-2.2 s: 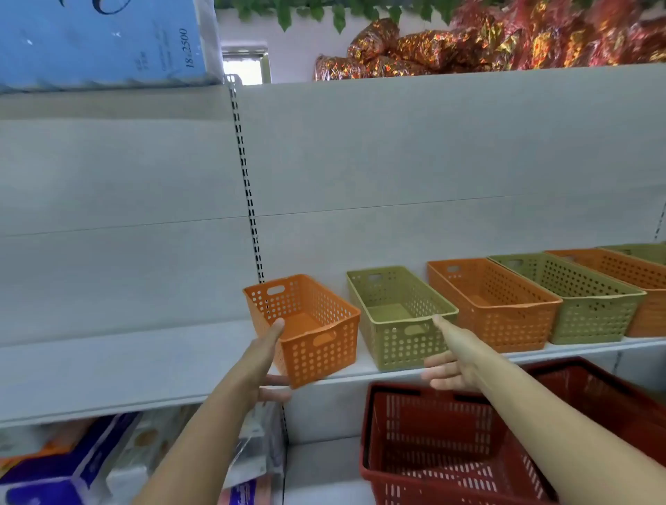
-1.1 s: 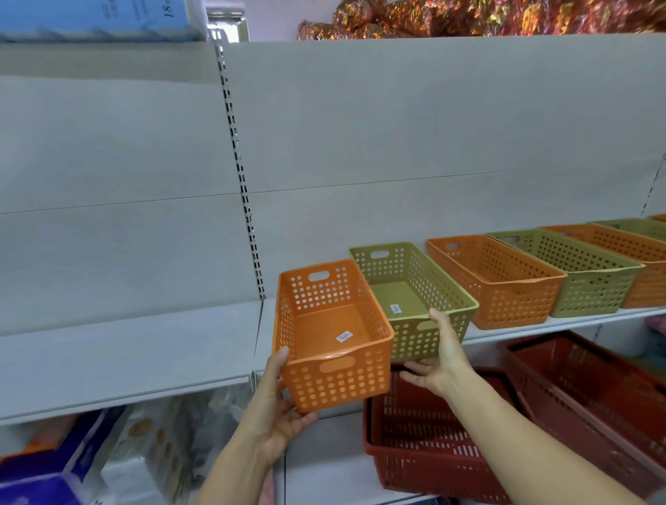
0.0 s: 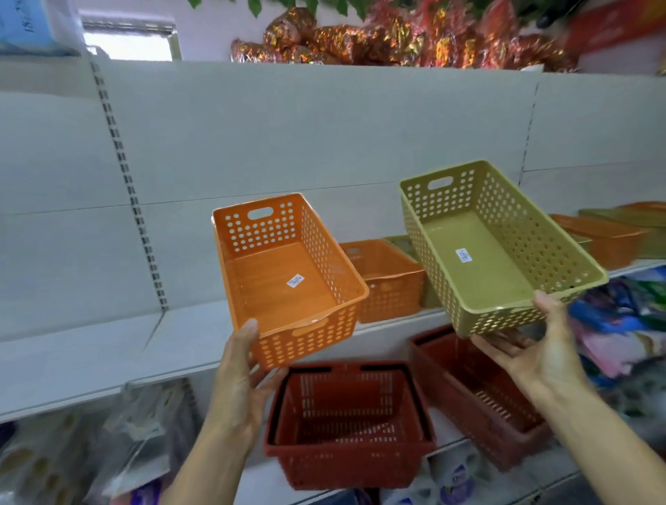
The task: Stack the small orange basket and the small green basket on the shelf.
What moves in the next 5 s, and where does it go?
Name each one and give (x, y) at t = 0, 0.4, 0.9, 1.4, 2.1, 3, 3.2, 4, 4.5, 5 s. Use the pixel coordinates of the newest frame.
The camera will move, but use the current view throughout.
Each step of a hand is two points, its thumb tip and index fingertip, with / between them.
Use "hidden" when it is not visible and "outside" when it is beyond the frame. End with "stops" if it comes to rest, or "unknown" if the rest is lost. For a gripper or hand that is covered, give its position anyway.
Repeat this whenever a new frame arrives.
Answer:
small orange basket: (288, 279) (382, 233) (373, 239) (381, 238) (384, 267) stops
small green basket: (494, 250) (570, 227) (542, 216) (508, 211) (462, 200) (449, 248) stops
small orange basket: (469, 253) (469, 253) (469, 253) (469, 253) (469, 253) (469, 253) (469, 253) (512, 263) (493, 212) (365, 214)
left hand: (259, 320)/(268, 323) (369, 237)/(360, 254) (338, 231)/(356, 239) (345, 239)/(360, 238) (439, 227)/(441, 212) (446, 249)/(425, 237) (494, 255)/(471, 246) (529, 253)/(508, 243) (479, 256)/(457, 239) (368, 254)/(339, 247)
right hand: (529, 294)/(515, 294) (619, 253)/(590, 259) (579, 238)/(565, 245) (544, 233)/(529, 235) (490, 223)/(498, 229) (507, 259)/(496, 241) (545, 256)/(536, 243) (572, 254)/(566, 268) (569, 217)/(557, 227) (436, 226)/(424, 235)

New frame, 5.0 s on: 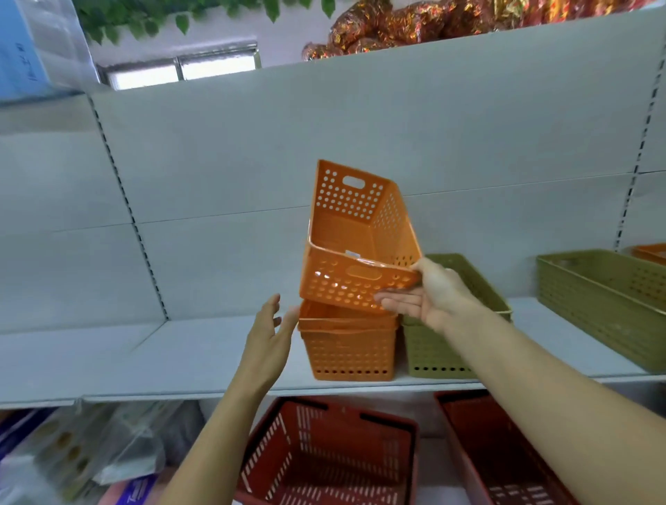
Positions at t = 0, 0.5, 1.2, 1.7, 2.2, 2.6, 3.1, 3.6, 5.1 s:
small orange basket: (357, 237) (345, 290) (350, 293) stops
small green basket: (609, 302) (609, 302) (609, 302) (609, 302) (641, 301) (646, 294) outside (444, 428) (219, 245)
small orange basket: (651, 253) (651, 253) (651, 253) (651, 253) outside outside outside (639, 255) (319, 261)
left hand: (297, 305)/(278, 288) (336, 310)/(337, 299) outside outside outside outside outside outside (191, 332)/(180, 308)
right hand: (409, 270)/(393, 280) (396, 295)/(401, 289) outside outside outside outside outside outside (318, 276)/(333, 257)

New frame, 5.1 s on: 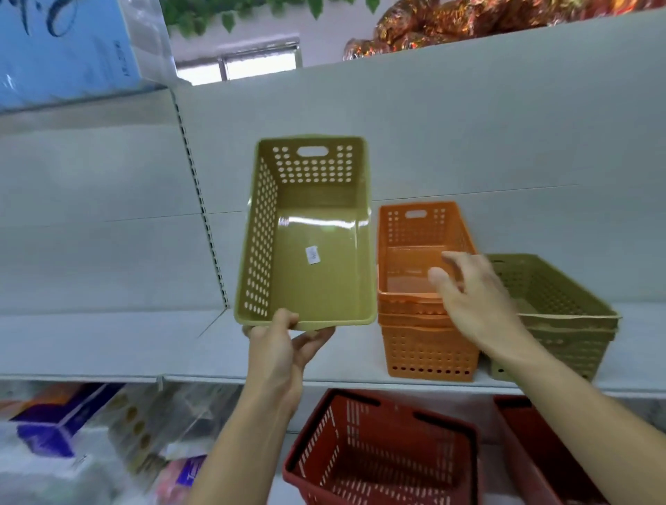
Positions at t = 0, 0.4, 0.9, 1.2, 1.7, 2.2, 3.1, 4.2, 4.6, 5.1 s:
small green basket: (308, 234) (404, 177) (554, 217) (520, 272) (510, 266) stops
small orange basket: (421, 253) (440, 308) (430, 256) (425, 256) (433, 247) stops
left hand: (297, 317)/(280, 294) (408, 280)/(382, 256) (474, 296)/(467, 300) (483, 295)/(470, 300) (572, 334)/(547, 302) outside outside outside outside outside
right hand: (426, 268)/(433, 250) (499, 252)/(480, 240) (660, 257)/(636, 261) (624, 281)/(621, 297) outside outside outside outside outside outside

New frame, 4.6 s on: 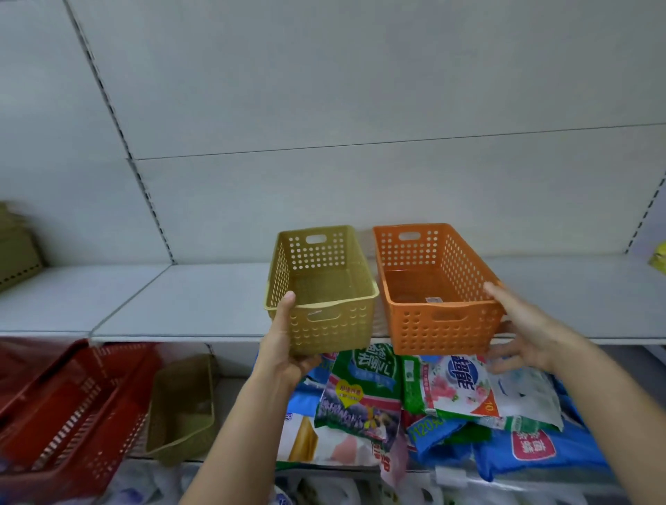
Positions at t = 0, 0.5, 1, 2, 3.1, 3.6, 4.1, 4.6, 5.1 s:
small green basket: (321, 286) (322, 291) (225, 316) outside outside outside outside outside outside
small orange basket: (435, 288) (442, 292) (353, 303) outside outside outside outside outside outside
left hand: (298, 295)/(310, 312) (308, 298)/(317, 314) (164, 361)/(181, 371) outside outside outside outside outside outside
right hand: (480, 284)/(480, 307) (473, 293)/(467, 315) (387, 323)/(389, 322) outside outside outside outside outside outside

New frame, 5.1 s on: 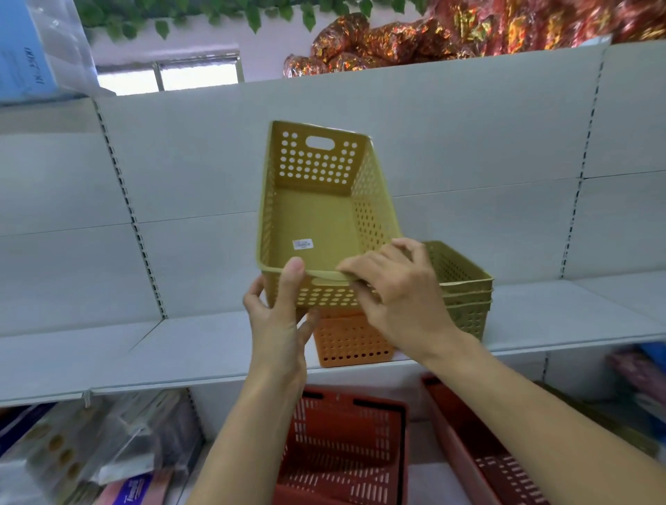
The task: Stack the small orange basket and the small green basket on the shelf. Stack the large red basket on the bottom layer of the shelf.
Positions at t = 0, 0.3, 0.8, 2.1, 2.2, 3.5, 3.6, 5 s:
small orange basket: (303, 258) (303, 258) (303, 258) (352, 300) (354, 294) (344, 285) stops
small green basket: (325, 213) (418, 229) (456, 229) (438, 259) stops
small orange basket: (336, 239) (331, 239) (349, 243) (345, 246) (341, 246) (343, 264) stops
large red shopping basket: (343, 448) (343, 448) (343, 448) (343, 448) (343, 448) (343, 448) (343, 448) (348, 469)
left hand: (304, 261)/(280, 270) (394, 293)/(354, 250) (379, 277)/(376, 275) (348, 250)/(348, 257) (349, 255)/(351, 260) (318, 484)/(309, 463) (312, 494)/(296, 474) outside
right hand: (352, 276)/(341, 267) (463, 258)/(453, 244) (495, 241)/(486, 231) (374, 250)/(368, 255) (370, 259)/(366, 262) (384, 478)/(382, 452) (387, 488)/(389, 461) outside

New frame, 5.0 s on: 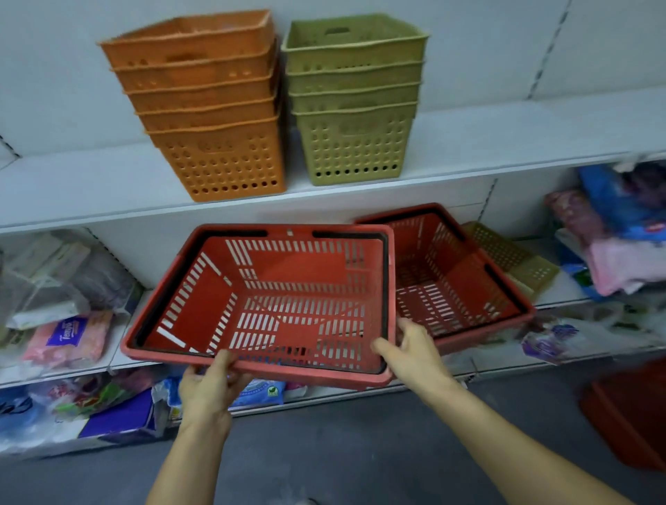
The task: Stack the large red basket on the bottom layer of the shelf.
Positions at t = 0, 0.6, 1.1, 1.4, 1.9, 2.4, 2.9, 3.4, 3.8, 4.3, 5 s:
large red shopping basket: (268, 302) (317, 384) (357, 413) (599, 457) outside outside outside outside outside outside outside
large red shopping basket: (630, 411) (630, 411) (630, 411) (630, 411) hidden hidden hidden hidden hidden hidden (639, 484)
left hand: (233, 352)/(225, 351) (256, 395)/(246, 396) (298, 409)/(299, 408) (450, 401)/(414, 387) outside outside outside outside outside outside (656, 483)/(643, 487)
right hand: (374, 342)/(376, 337) (453, 407)/(447, 395) (543, 427)/(542, 416) outside outside outside outside outside outside outside outside/(662, 416)

